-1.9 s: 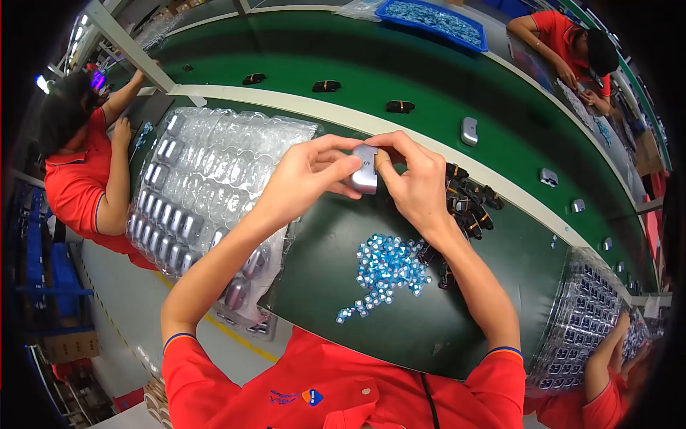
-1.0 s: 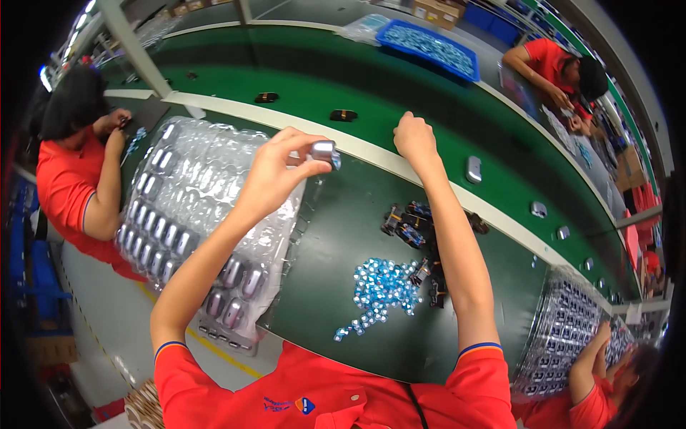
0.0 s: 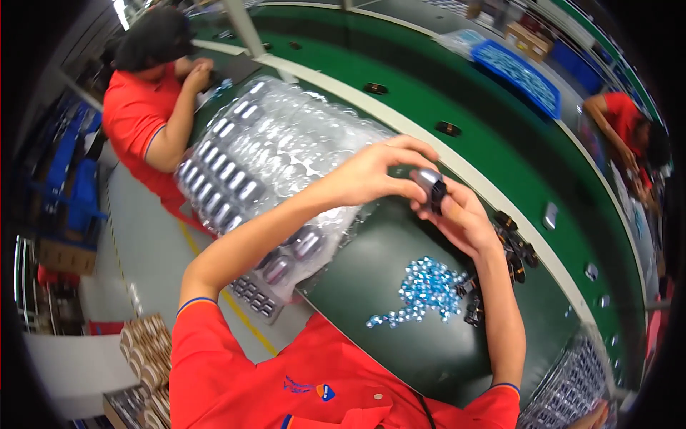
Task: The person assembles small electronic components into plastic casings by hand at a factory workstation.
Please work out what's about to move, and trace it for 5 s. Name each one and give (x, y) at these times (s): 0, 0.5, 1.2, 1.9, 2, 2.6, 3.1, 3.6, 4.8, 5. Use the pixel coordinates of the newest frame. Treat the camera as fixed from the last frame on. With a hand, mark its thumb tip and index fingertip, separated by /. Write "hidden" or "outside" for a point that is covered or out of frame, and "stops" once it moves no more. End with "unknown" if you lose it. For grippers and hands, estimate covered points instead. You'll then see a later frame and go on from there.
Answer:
silver plastic casing: (427, 183) (467, 157) (572, 247) stops
silver plastic casing: hidden hidden (256, 94) (444, 180) (443, 185) (443, 184) (420, 155) (422, 158) (433, 159) (434, 159)
black electronic module: (448, 129) (448, 129) (448, 129) (448, 129) (448, 129) (448, 129) (479, 154) (466, 159) (481, 172) (488, 176)
left hand: (419, 201)/(431, 176) (330, 124)/(333, 101) (248, 97)/(250, 80) (435, 188)/(448, 168) (435, 190)/(448, 172) (433, 187)/(446, 171) (411, 164)/(417, 141) (417, 163)/(419, 140) unknown
right hand: (438, 195)/(417, 176) (471, 166)/(472, 148) (412, 264)/(411, 256) (456, 191)/(455, 186) (454, 191)/(453, 187) (463, 179)/(461, 175) (478, 147)/(479, 144) (464, 169)/(462, 157) (455, 180)/(455, 158) (456, 183)/(460, 162)

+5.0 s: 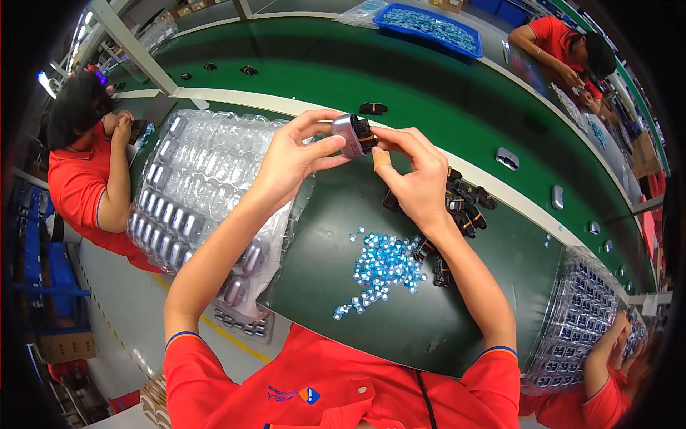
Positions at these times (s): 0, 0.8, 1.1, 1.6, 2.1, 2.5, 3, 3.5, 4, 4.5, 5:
silver plastic casing: (347, 136) (362, 147) (370, 145) (344, 146) (297, 263) (469, 133) (529, 157) stops
silver plastic casing: hidden hidden hidden hidden hidden (193, 223) (206, 188) (385, 130) (392, 141) (400, 156) (389, 138)
left hand: (342, 139)/(342, 117) (351, 145)/(359, 123) (356, 141)/(365, 119) (351, 145)/(364, 119) (319, 249)/(334, 216) (194, 224)/(191, 199) (204, 195)/(198, 165) (377, 132)/(385, 113) (379, 147)/(395, 128) (387, 160)/(408, 148) (382, 146)/(395, 125)
right hand: (378, 152)/(375, 130) (375, 151)/(350, 131) (374, 147)/(357, 124) (369, 156)/(362, 122) (348, 251)/(323, 212) (471, 131)/(469, 114) (360, 241)/(352, 233) (417, 151)/(410, 142) (411, 145)/(408, 138) (402, 146)/(401, 138) (473, 150)/(482, 162)

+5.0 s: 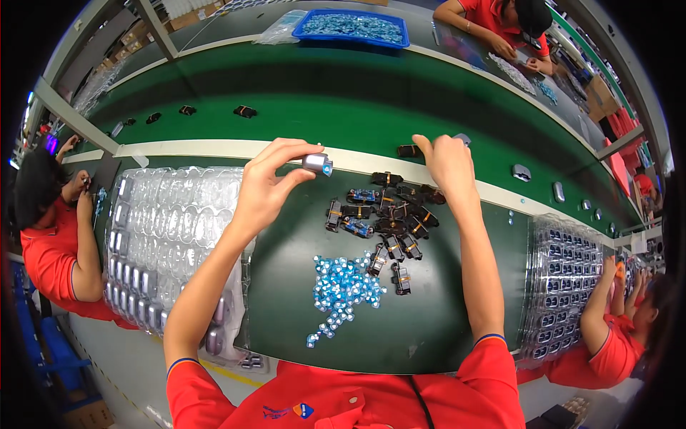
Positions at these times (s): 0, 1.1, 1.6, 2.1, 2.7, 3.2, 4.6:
silver plastic casing: (315, 163) (270, 155) (282, 161) (286, 166) (279, 183) (389, 115) (416, 150)
black electronic module: (408, 151) (333, 136) (292, 160) (222, 205) (213, 217) hidden hidden
small blue component: (327, 168) (306, 153) hidden hidden hidden hidden hidden
left hand: (310, 174)/(318, 149) (292, 157)/(297, 134) (296, 156)/(302, 133) (300, 159)/(306, 135) (301, 177)/(310, 153) (135, 196)/(133, 181) (293, 172)/(293, 150)
right hand: (412, 147)/(424, 156) (377, 133)/(371, 121) (358, 143)/(357, 129) (330, 164)/(330, 143) (320, 173)/(301, 172) (395, 114)/(393, 99) (314, 163)/(315, 159)

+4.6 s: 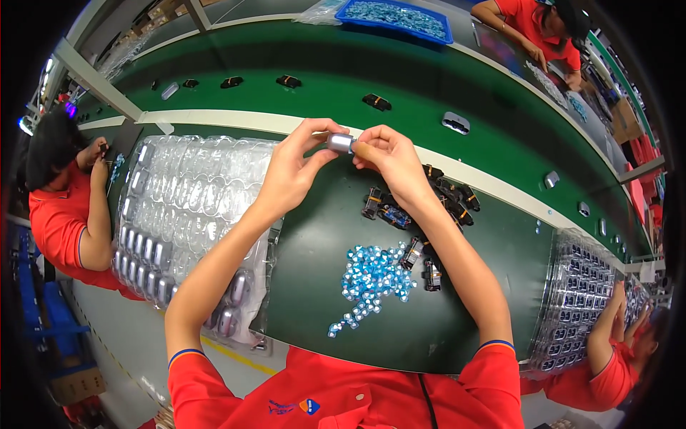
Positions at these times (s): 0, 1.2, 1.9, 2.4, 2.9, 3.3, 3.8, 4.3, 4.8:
silver plastic casing: (341, 143) (326, 135) (326, 143) (322, 159) (421, 106) (417, 136) stops
silver plastic casing: (138, 180) (138, 180) (138, 180) (138, 180) (137, 179) (130, 179) (290, 111) (334, 137) (340, 132)
black electronic module: (376, 102) (438, 128) (347, 141) (368, 151) hidden hidden hidden hidden hidden
left hand: (334, 152)/(338, 129) (325, 146)/(324, 120) (329, 150)/(330, 127) (338, 155)/(347, 128) (137, 177)/(130, 166) (131, 178)/(127, 168) (292, 112)/(295, 88) (335, 136)/(340, 112) (341, 147)/(342, 122)
right hand: (355, 146)/(355, 142) (444, 134)/(445, 121) (354, 158)/(357, 138) (367, 147)/(341, 143) (428, 111)/(428, 96) (409, 230)/(400, 216) (398, 251)/(400, 245) (401, 219)/(404, 218) (370, 146)/(364, 140)

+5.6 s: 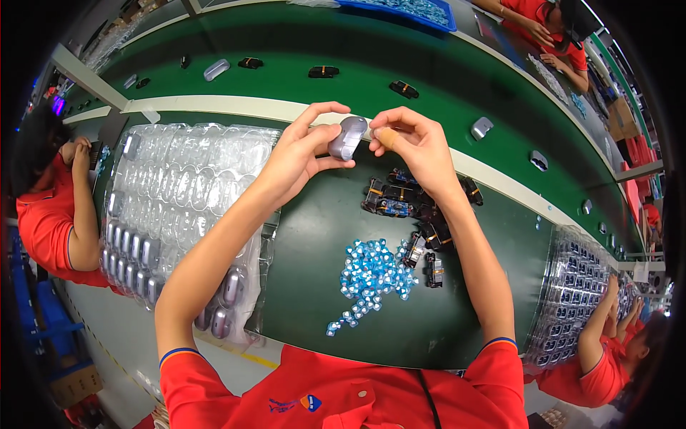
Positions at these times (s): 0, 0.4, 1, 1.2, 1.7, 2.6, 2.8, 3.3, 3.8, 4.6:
silver plastic casing: (348, 138) (350, 147) (352, 155) (361, 153) (362, 142) (356, 137) (355, 138) (362, 149) (370, 141) (502, 147)
silver plastic casing: (217, 70) (217, 70) (217, 70) (217, 70) (217, 70) (217, 70) (217, 70) (217, 70) (217, 70) (305, 72)
black electronic module: (404, 89) (404, 89) (404, 89) (404, 89) (441, 100) (378, 143) (376, 143) (379, 155) (383, 146) hidden
black electronic module: (324, 72) (324, 72) (324, 72) (324, 72) (324, 72) (324, 72) (324, 72) (324, 72) (324, 72) (405, 90)
left hand: (339, 125)/(350, 117) (340, 132)/(352, 130) (347, 141)/(362, 139) (358, 150)/(370, 137) (356, 160)/(363, 136) (360, 155)/(358, 132) (358, 155)/(355, 134) (361, 165)/(365, 140) (366, 162)/(384, 134) (303, 70)/(297, 65)
right hand: (379, 131)/(372, 126) (375, 135)/(369, 130) (368, 139)/(370, 129) (373, 136)/(374, 130) (443, 99)/(443, 91) (379, 159)/(388, 138) (378, 160)/(387, 140) (386, 155)/(370, 142) (375, 151)/(357, 152) (401, 85)/(411, 76)

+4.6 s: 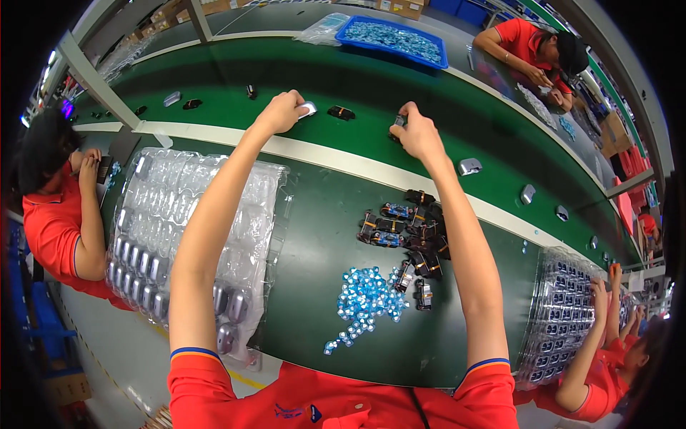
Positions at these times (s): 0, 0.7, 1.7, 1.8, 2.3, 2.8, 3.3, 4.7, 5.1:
silver plastic casing: (307, 109) (354, 143) (433, 143) (439, 154) stops
silver plastic casing: (158, 269) (158, 269) (159, 265) (157, 265) (220, 195) (362, 172) (358, 171) (367, 190) (359, 177)
black electronic module: (398, 128) (370, 146) hidden hidden hidden hidden hidden hidden hidden
black electronic module: (341, 113) (341, 113) (341, 113) (341, 113) (341, 113) (341, 113) (341, 113) (341, 113) (443, 145)
left hand: (305, 108)/(300, 103) (355, 148)/(357, 126) (158, 261)/(151, 243) (155, 270)/(147, 250) (206, 199)/(210, 175) (350, 172)/(355, 149) (349, 174)/(353, 153) (353, 192)/(364, 180) (338, 185)/(348, 166)
right hand: (394, 124)/(403, 114) (370, 162)/(380, 142) (431, 152)/(431, 137) (417, 159)/(416, 143) (353, 285)/(353, 281) (339, 289)/(348, 284) (346, 284)/(351, 280) (374, 183)/(370, 175) (426, 144)/(427, 128)

